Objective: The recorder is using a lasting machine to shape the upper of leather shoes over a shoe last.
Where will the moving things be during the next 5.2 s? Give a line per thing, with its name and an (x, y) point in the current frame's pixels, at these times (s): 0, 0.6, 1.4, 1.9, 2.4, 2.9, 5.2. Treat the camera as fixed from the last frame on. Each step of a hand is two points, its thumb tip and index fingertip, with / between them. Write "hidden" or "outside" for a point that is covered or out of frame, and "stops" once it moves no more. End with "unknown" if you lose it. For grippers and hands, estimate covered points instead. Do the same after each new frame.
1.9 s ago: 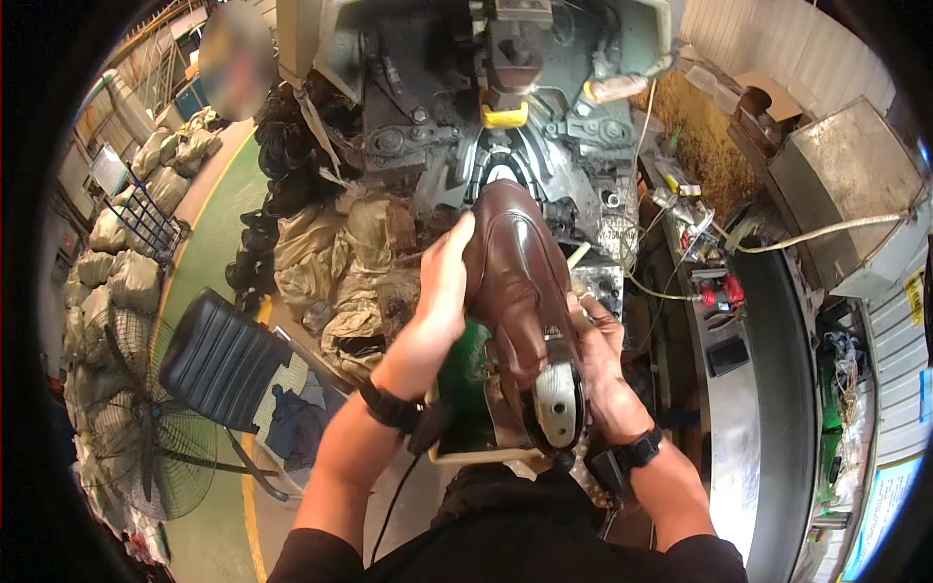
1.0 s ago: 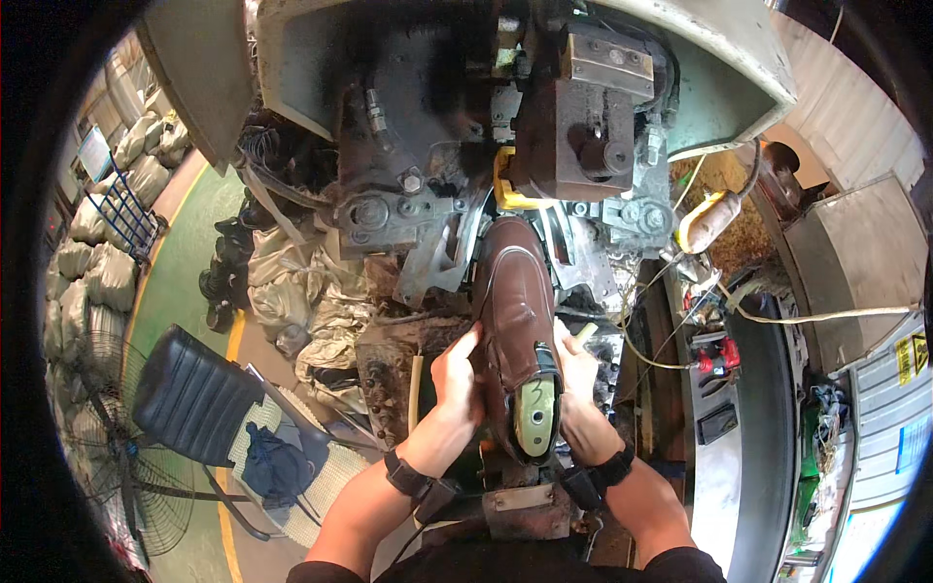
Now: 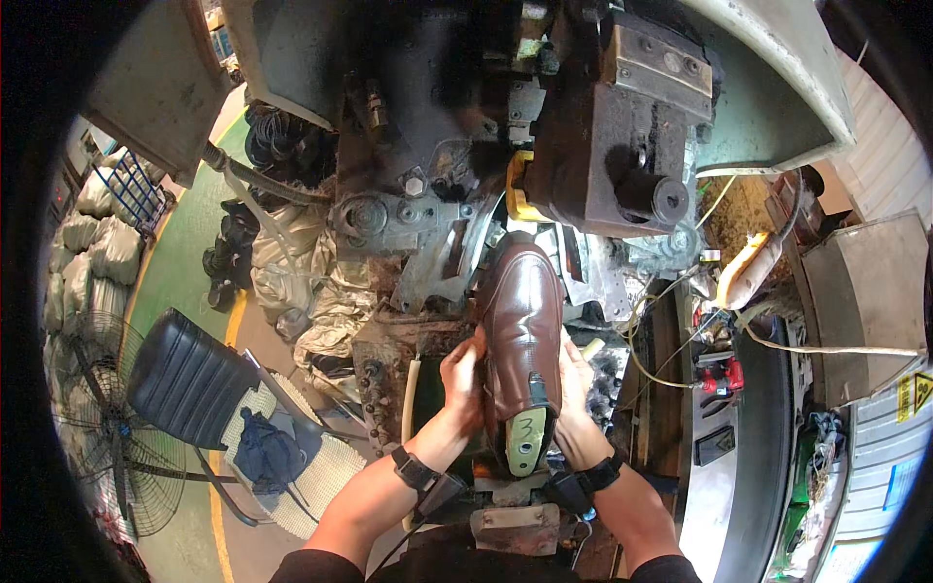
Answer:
brown leather shoe on a green last: (520, 350) (517, 351) (518, 348) (520, 343) (524, 348) (511, 375) (511, 375)
left hand: (471, 335)/(491, 335) (480, 332)/(486, 352) (477, 332)/(484, 351) (475, 329)/(479, 354) (471, 331)/(486, 341) (366, 370)/(365, 369) (606, 500)/(615, 490)
right hand: (553, 336)/(551, 323) (558, 339)/(555, 327) (560, 341)/(560, 333) (555, 335)/(556, 326) (557, 331)/(553, 323) (614, 378)/(625, 368) (619, 571)/(633, 561)

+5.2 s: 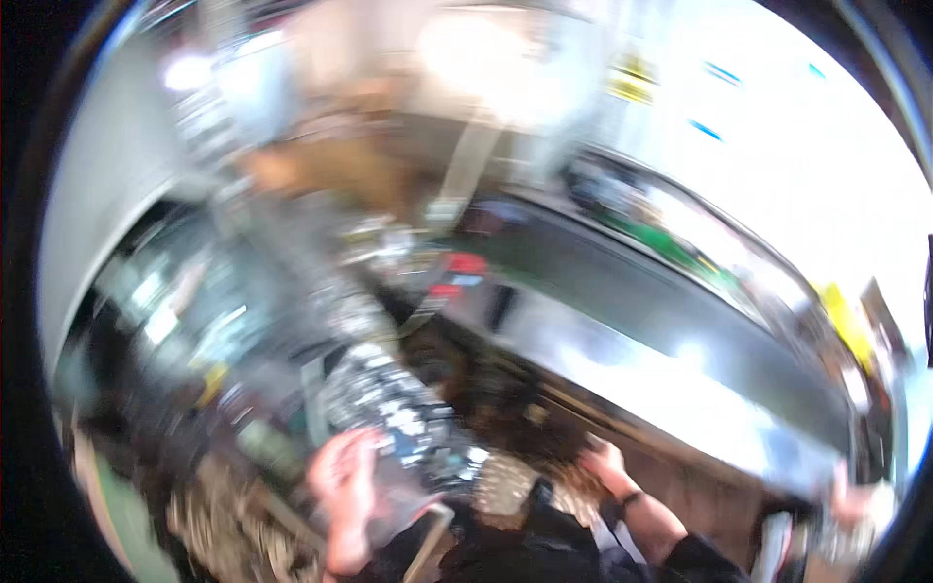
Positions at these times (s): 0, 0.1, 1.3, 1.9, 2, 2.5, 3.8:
brown leather shoe on a green last: (254, 431) (254, 431) hidden hidden hidden hidden (672, 367)
left hand: (377, 431)/(378, 420) (415, 422)/(417, 415) (564, 340)/(561, 334) unknown
right hand: (605, 455)/(606, 438) (613, 451)/(618, 435) (687, 462)/(698, 449) (688, 443)/(697, 430) (687, 435)/(695, 422) (680, 441)/(685, 433) (715, 365)/(727, 333)

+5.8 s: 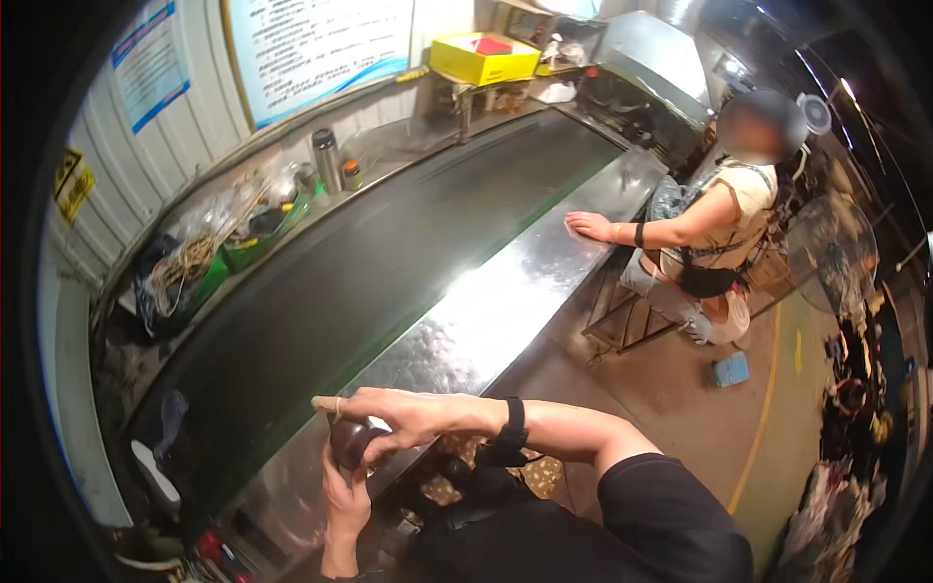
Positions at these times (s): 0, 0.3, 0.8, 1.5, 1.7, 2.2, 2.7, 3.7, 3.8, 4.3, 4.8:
brown leather shoe on a green last: (357, 442) (383, 321) (469, 184) (469, 184) (469, 184) hidden hidden hidden hidden hidden hidden
brown leather shoe upper: (176, 433) (176, 433) (176, 433) (214, 432) (285, 424) (374, 398) (393, 386) (352, 444) (360, 453) (367, 472) (357, 557)
green shoe last with white insole: (153, 477) (153, 477) (153, 477) (153, 477) (153, 477) (174, 458) (272, 460) (396, 471) (403, 475) (421, 487) (440, 579)
left hand: (362, 461)/(335, 429) (343, 490)/(318, 463) (317, 543)/(303, 529) (214, 419)/(214, 417) (186, 434)/(169, 426) (208, 489)/(177, 473) (337, 483)/(331, 463) (299, 407)/(305, 419) (303, 420)/(311, 433) (323, 441)/(315, 446) (286, 554)/(285, 557)
right hand: (374, 458)/(324, 394) (404, 263)/(422, 229) (371, 400)/(350, 376) (333, 432)/(340, 401) (341, 428)/(351, 401) (446, 390)/(438, 383) (455, 376)/(443, 371) (405, 497)/(410, 419) (416, 499)/(414, 423) (437, 499)/(412, 460) (355, 546)/(334, 513)

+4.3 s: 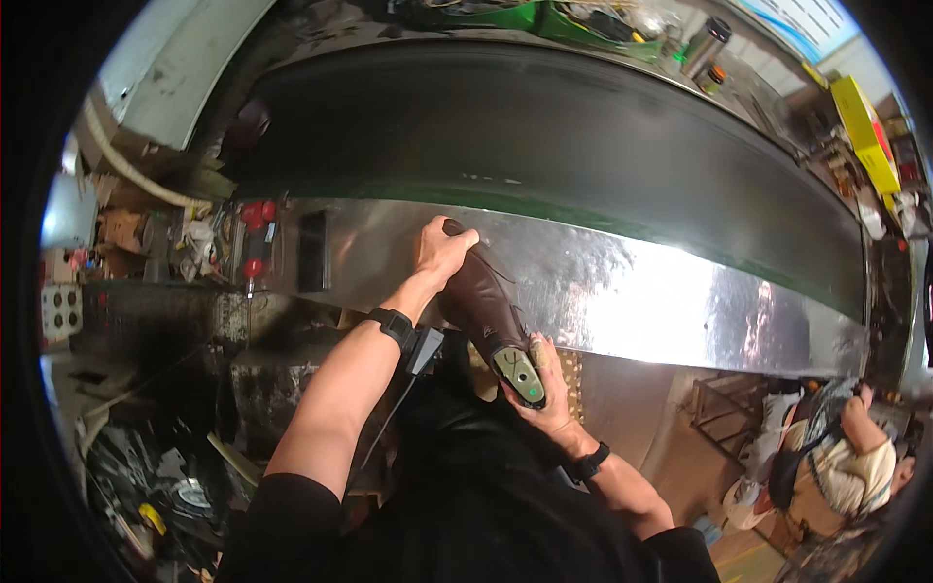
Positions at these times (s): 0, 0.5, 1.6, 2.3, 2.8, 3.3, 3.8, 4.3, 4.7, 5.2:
brown leather shoe upper: (483, 303) (372, 381) (210, 523) (217, 498) (220, 489) stops
green shoe last with white insole: (518, 373) (403, 502) (221, 574) (226, 549) (229, 541) stops
left hand: (474, 236)/(458, 231) (326, 304)/(320, 302) (221, 532)/(222, 517) (230, 510)/(225, 496) (234, 503)/(233, 488) (230, 501)/(231, 487) (313, 555)/(316, 548) (333, 541)/(337, 536) (343, 505)/(369, 500) (269, 542)/(264, 541)
right hand: (506, 386)/(534, 342) (406, 365)/(417, 310) (211, 501)/(210, 492) (216, 477)/(218, 468) (216, 473)/(212, 461) (212, 471)/(216, 464) (285, 372)/(291, 346) (274, 376)/(264, 332) (309, 356)/(309, 320) (239, 444)/(234, 422)

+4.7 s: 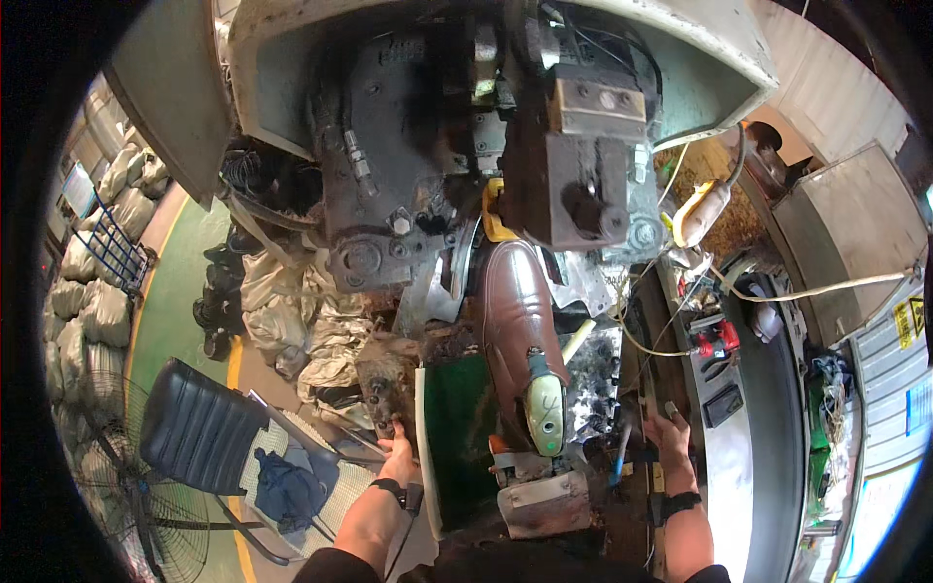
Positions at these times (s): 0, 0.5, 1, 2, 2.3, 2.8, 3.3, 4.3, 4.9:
brown leather shoe upper: (520, 332) (520, 332) (508, 310) (521, 332) (527, 348) (527, 348) (527, 348) (582, 479) (675, 525)
green shoe last with white insole: (545, 412) (545, 412) (541, 394) (553, 425) (550, 418) (550, 418) (550, 418) (618, 575) (718, 540)
left hand: (388, 418)/(388, 437) (410, 391)/(390, 369) (552, 393)/(485, 352) (533, 333)/(513, 326) (516, 313)/(509, 310) (445, 313)/(451, 311) (390, 372)/(401, 375) (596, 506)/(573, 418) (700, 486)/(686, 476)
right hand: (656, 418)/(667, 402) (615, 380)/(612, 359) (583, 394)/(585, 371) (579, 390)/(580, 374) (581, 389)/(581, 373) (587, 390)/(585, 373) (593, 383)/(602, 349) (596, 563)/(645, 504) (723, 565)/(739, 546)

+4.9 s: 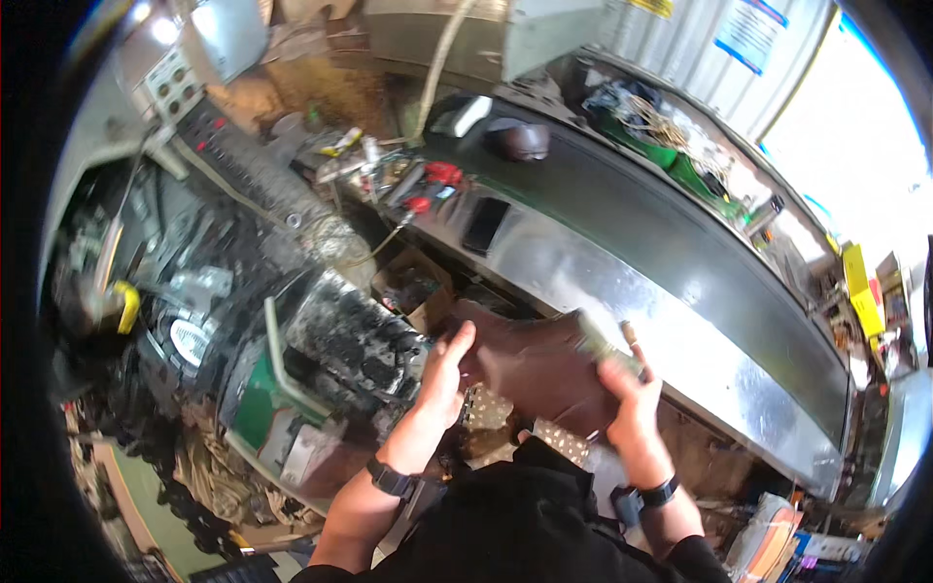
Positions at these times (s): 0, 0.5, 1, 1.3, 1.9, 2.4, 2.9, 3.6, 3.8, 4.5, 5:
brown leather shoe upper: (536, 367) (786, 344) (786, 344) (786, 344) (786, 344) (786, 344) (786, 344) (786, 344) (786, 344) (786, 344) hidden
green shoe last with white insole: (598, 344) (770, 323) (770, 323) (770, 323) (770, 323) (770, 323) (770, 323) (770, 323) (770, 323) hidden hidden
brown leather shoe upper: (518, 140) (518, 140) (518, 140) (531, 152) (622, 267) (660, 305) (676, 308) (603, 320) (607, 326) (566, 299) (265, 392)
green shoe last with white insole: (464, 117) (464, 117) (464, 117) (464, 117) (505, 145) (560, 186) (612, 268) (613, 377) (609, 381) (590, 386) (373, 453)
left hand: (466, 328)/(471, 326) (453, 355)/(449, 354) (525, 180)/(523, 170) (534, 158)/(531, 150) (464, 157)/(446, 132) (546, 209)/(564, 183) (627, 313)/(624, 318) (590, 270)/(575, 275) (614, 294)/(586, 274) (556, 234)/(538, 235) (178, 344)/(202, 334)
right hand: (608, 371)/(624, 332) (711, 321)/(712, 319) (613, 343)/(623, 315) (635, 296)/(643, 282) (639, 299)/(647, 307) (699, 344)/(679, 342) (714, 353)/(711, 344) (597, 392)/(649, 353) (595, 397)/(636, 359) (593, 300)/(595, 287) (300, 350)/(302, 355)

